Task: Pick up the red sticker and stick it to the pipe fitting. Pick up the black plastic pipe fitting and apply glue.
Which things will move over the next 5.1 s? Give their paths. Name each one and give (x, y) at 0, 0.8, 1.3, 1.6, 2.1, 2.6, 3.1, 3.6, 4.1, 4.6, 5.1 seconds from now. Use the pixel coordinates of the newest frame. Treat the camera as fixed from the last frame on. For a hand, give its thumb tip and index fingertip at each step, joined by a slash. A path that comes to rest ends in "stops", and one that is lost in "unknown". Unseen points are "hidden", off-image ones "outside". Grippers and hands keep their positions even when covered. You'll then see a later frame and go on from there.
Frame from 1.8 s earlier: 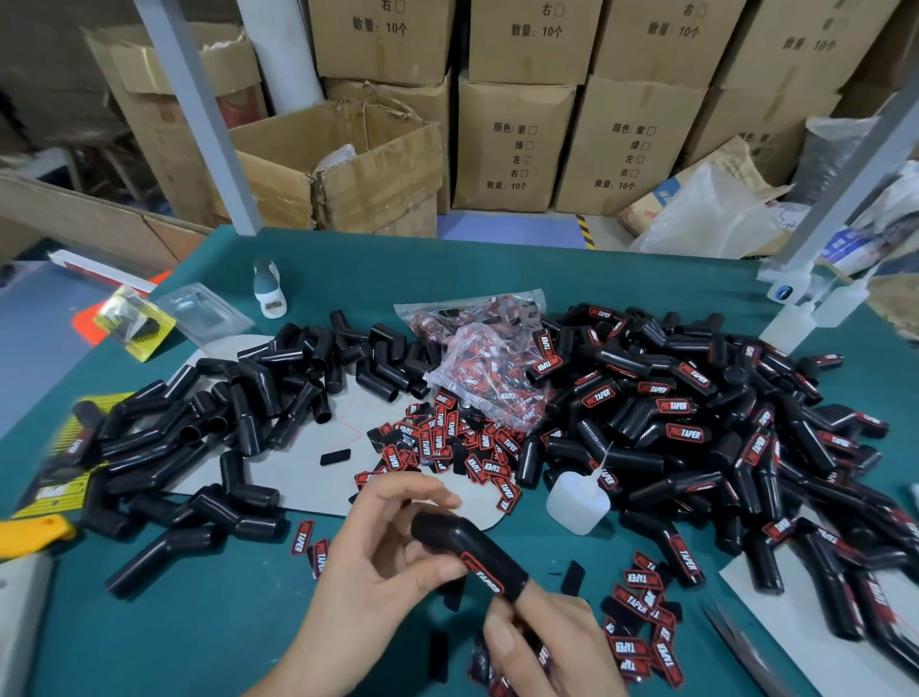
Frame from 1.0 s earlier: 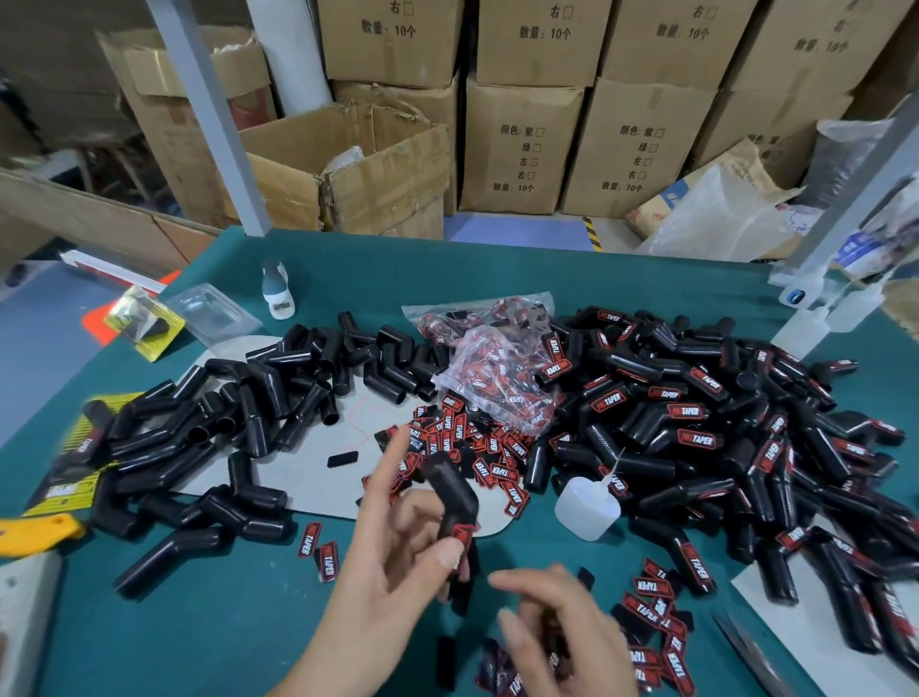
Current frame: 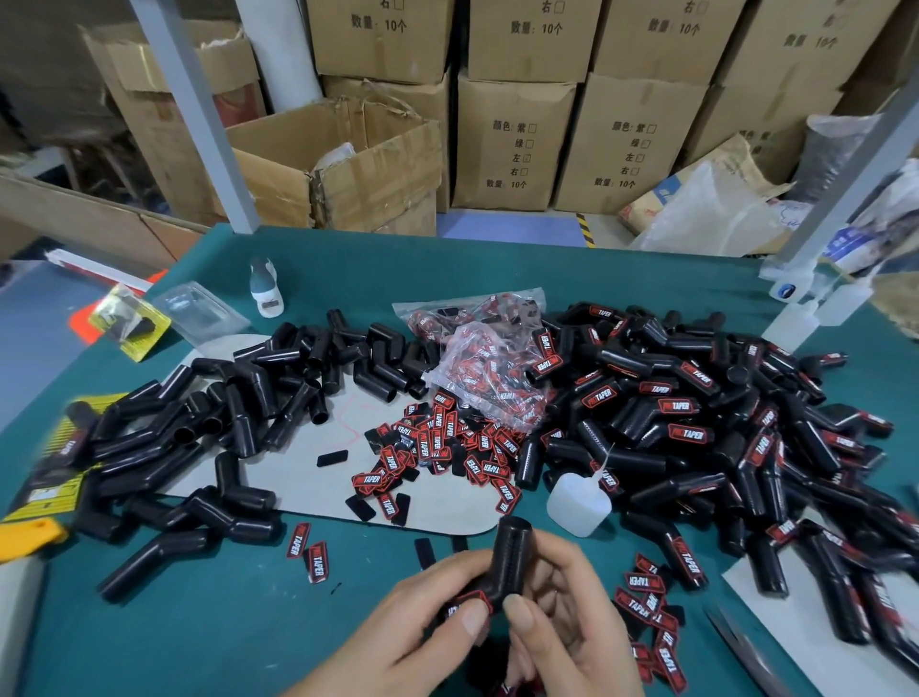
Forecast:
black elbow pipe fitting with red sticker: (501, 578) (501, 583) (488, 560) (458, 529) (453, 522) (434, 509) stops
white squeeze glue bottle with needle tip: (579, 503) (579, 503) (579, 503) (579, 503) (632, 513) (638, 537) (625, 540) stops
left hand: (490, 604)/(527, 543) (495, 606)/(523, 542) (484, 583)/(508, 542) (474, 550)/(476, 525) (466, 547)/(474, 513) (439, 540)/(448, 500) (448, 539)/(445, 503) (442, 543)/(447, 505) (442, 544)/(445, 504) (443, 549)/(447, 506) (447, 543)/(446, 504)
right hand: (495, 611)/(505, 539) (504, 618)/(502, 551) (528, 583)/(526, 520) (570, 531)/(605, 475) (626, 509)/(616, 464) (620, 572)/(639, 527) (601, 569)/(623, 517) (606, 580)/(621, 517) stops

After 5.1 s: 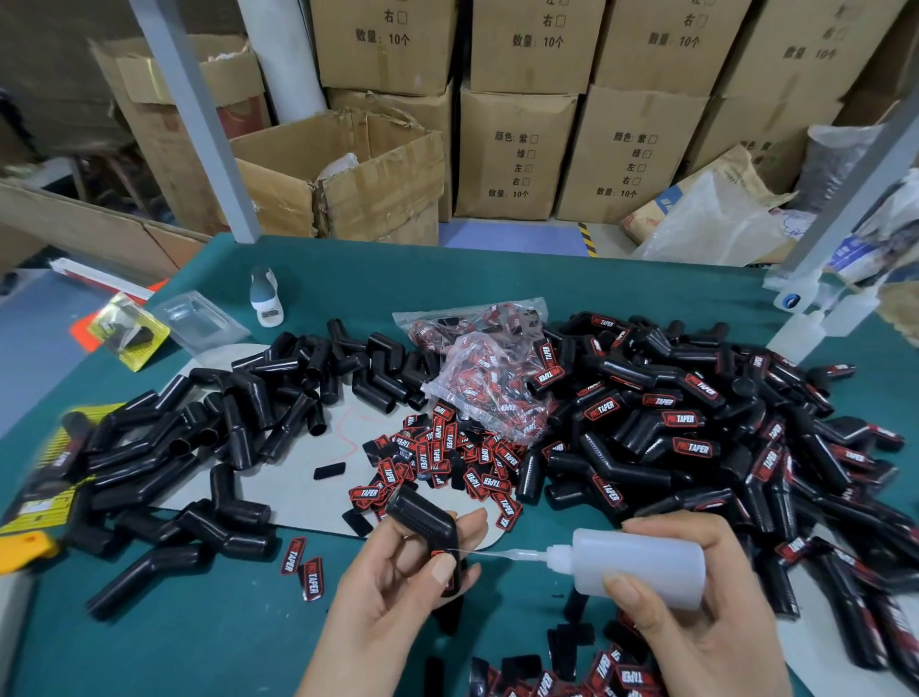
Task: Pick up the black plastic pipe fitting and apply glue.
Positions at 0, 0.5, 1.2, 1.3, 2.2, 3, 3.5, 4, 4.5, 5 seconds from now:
black elbow pipe fitting with red sticker: (435, 529) (434, 527) (432, 523) (433, 523) (448, 543) (479, 572) (474, 568) (459, 551) (450, 563) (448, 560)
white squeeze glue bottle with needle tip: (627, 566) (628, 566) (627, 529) (606, 533) (600, 537) (573, 562) (572, 562) (545, 577) (570, 574) (590, 555)
left hand: (445, 561)/(445, 520) (438, 571)/(445, 525) (431, 558)/(449, 519) (437, 556)/(457, 523) (447, 576)/(459, 539) (459, 600)/(471, 543) (446, 569)/(438, 497) (431, 541)/(450, 509) (441, 550)/(442, 524) (440, 540)/(446, 516)
right hand: (603, 602)/(624, 538) (595, 602)/(624, 529) (590, 545)/(628, 504) (585, 559)/(601, 505) (566, 546)/(593, 509) (554, 579)/(565, 530) (554, 580)/(562, 532) (526, 603)/(535, 542) (548, 591)/(551, 529) (577, 590)/(578, 517)

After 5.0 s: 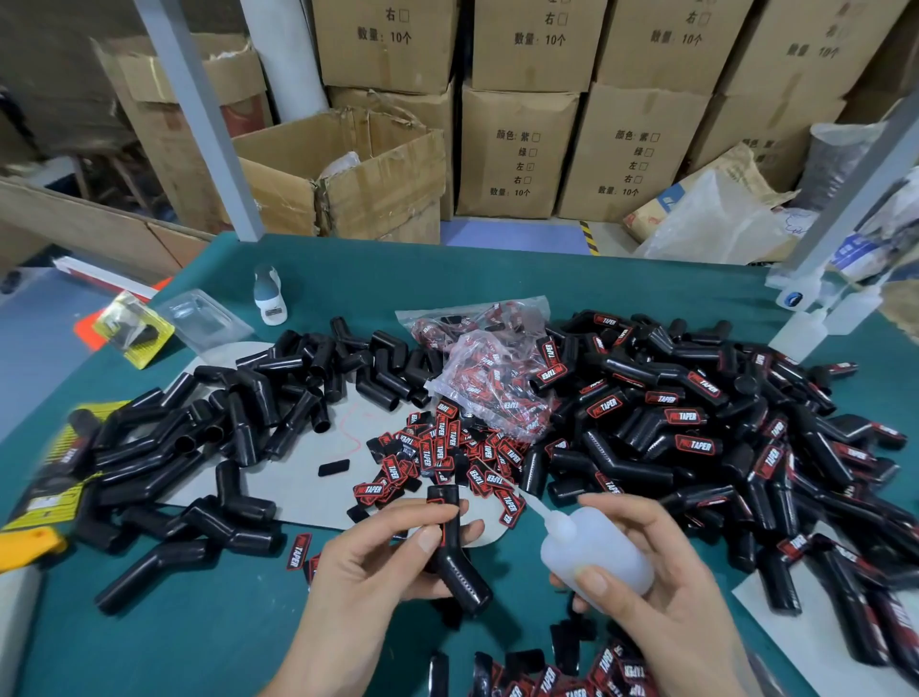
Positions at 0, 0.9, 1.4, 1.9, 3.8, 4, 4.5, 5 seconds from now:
black elbow pipe fitting with red sticker: (452, 555) (475, 580) (485, 589) (488, 593) (494, 589) (491, 576) (493, 575) (473, 545)
white squeeze glue bottle with needle tip: (593, 550) (560, 537) (562, 536) (562, 536) (562, 536) (562, 536) (562, 535) (614, 532)
left hand: (445, 535)/(450, 512) (471, 573)/(451, 511) (474, 583)/(462, 566) (474, 573)/(486, 558) (483, 598)/(481, 591) (475, 584)/(479, 574) (476, 586)/(479, 578) (458, 564)/(464, 550)
right hand: (581, 584)/(582, 513) (550, 556)/(565, 520) (521, 617)/(521, 553) (518, 606)/(514, 577) (551, 626)/(541, 566) (621, 533)/(609, 470) (546, 546)/(584, 472) (604, 550)/(607, 484)

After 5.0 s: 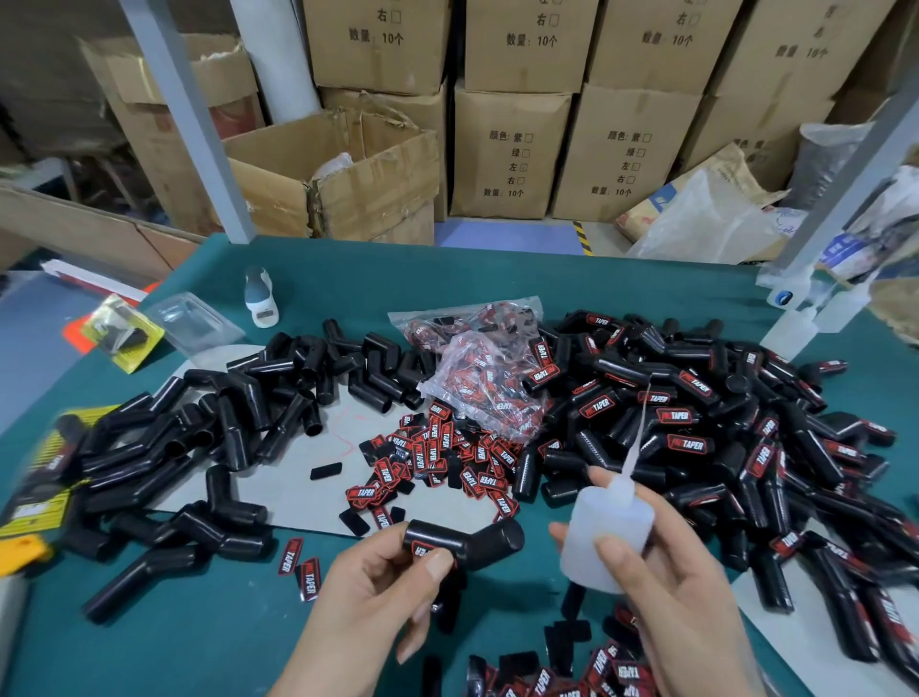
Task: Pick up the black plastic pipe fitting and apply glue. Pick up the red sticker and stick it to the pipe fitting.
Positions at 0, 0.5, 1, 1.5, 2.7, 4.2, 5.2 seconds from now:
black elbow pipe fitting with red sticker: (465, 548) (422, 505) (423, 506) (427, 507) (429, 508) (431, 510) (475, 512)
white squeeze glue bottle with needle tip: (606, 533) (583, 585) (576, 589) (578, 589) (579, 591) (584, 537) (556, 534)
left hand: (450, 567)/(456, 553) (415, 521)/(416, 517) (419, 518)/(413, 511) (407, 529)/(413, 509) (415, 526)/(413, 510) (414, 530)/(420, 534) unknown
right hand: (596, 552)/(599, 485) (560, 594)/(559, 546) (548, 598)/(544, 553) (550, 598)/(546, 556) (552, 601)/(546, 559) (553, 556)/(584, 528) (529, 582)/(487, 504)

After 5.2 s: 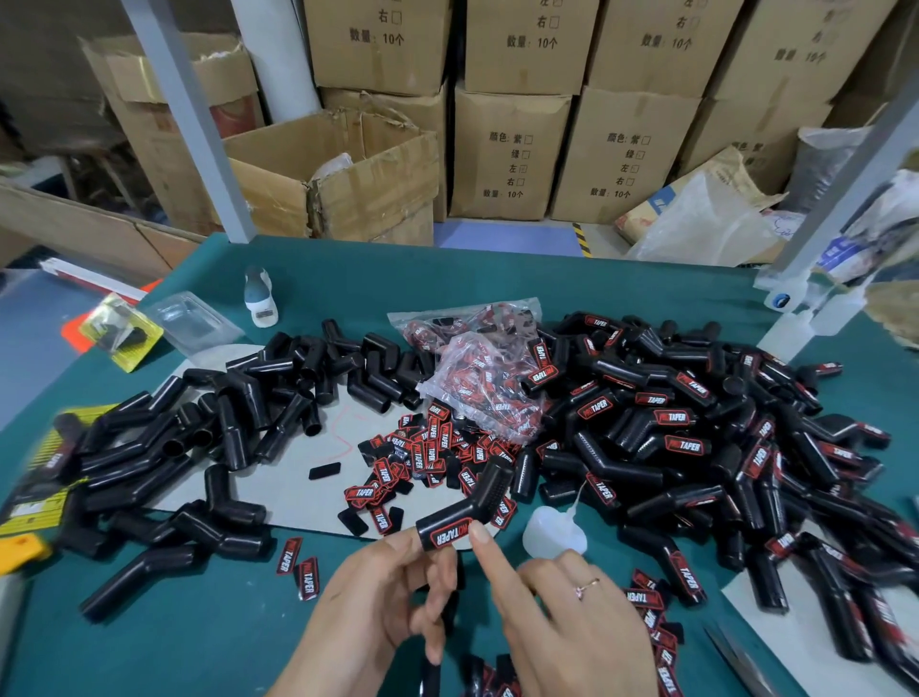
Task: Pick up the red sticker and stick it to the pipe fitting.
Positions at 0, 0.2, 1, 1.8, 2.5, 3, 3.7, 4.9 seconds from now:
black elbow pipe fitting with red sticker: (474, 512) (478, 515) (474, 542) (471, 636) (474, 597) (483, 602) (489, 601) hidden
right hand: (527, 582)/(486, 504) (526, 589)/(495, 504) (504, 599)/(520, 542) (448, 659)/(452, 609) (474, 632)/(481, 592) (482, 610)/(483, 591) (497, 614)/(493, 579) unknown

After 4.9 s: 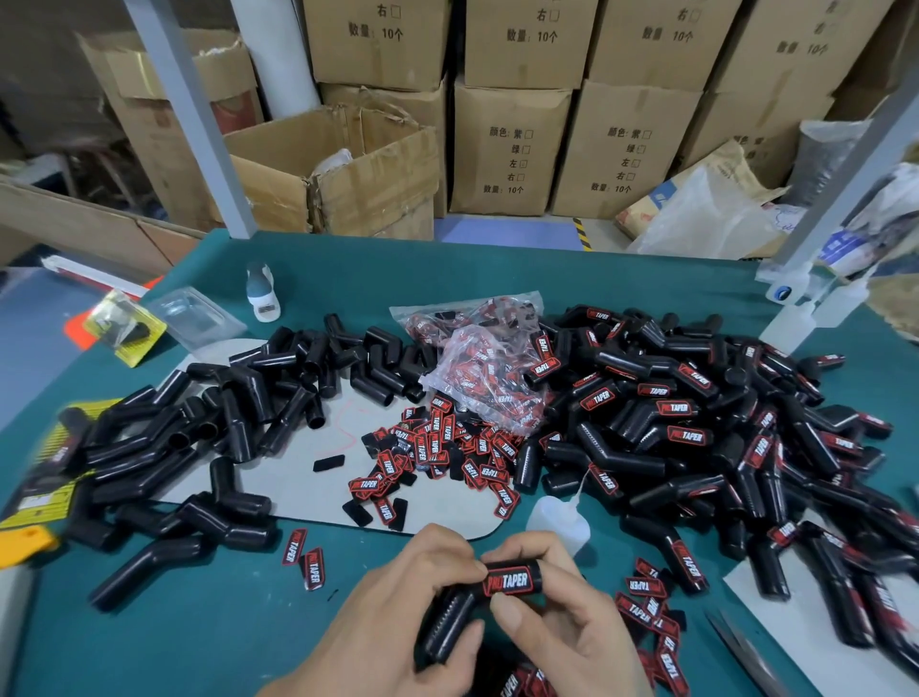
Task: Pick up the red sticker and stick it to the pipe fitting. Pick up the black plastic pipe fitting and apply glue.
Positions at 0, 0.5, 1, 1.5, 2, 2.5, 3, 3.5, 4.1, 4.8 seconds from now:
black elbow pipe fitting with red sticker: hidden hidden (468, 582) (470, 582) (458, 577) (643, 498) (636, 406) stops
white squeeze glue bottle with needle tip: (557, 525) (557, 525) (557, 525) (557, 525) (557, 525) (557, 525) (557, 525) (558, 528) (600, 486) (638, 504)
plain black elbow pipe fitting: (289, 418) (289, 418) (289, 418) (289, 418) (289, 418) (289, 418) (289, 418) (284, 435) (426, 522) (437, 523)

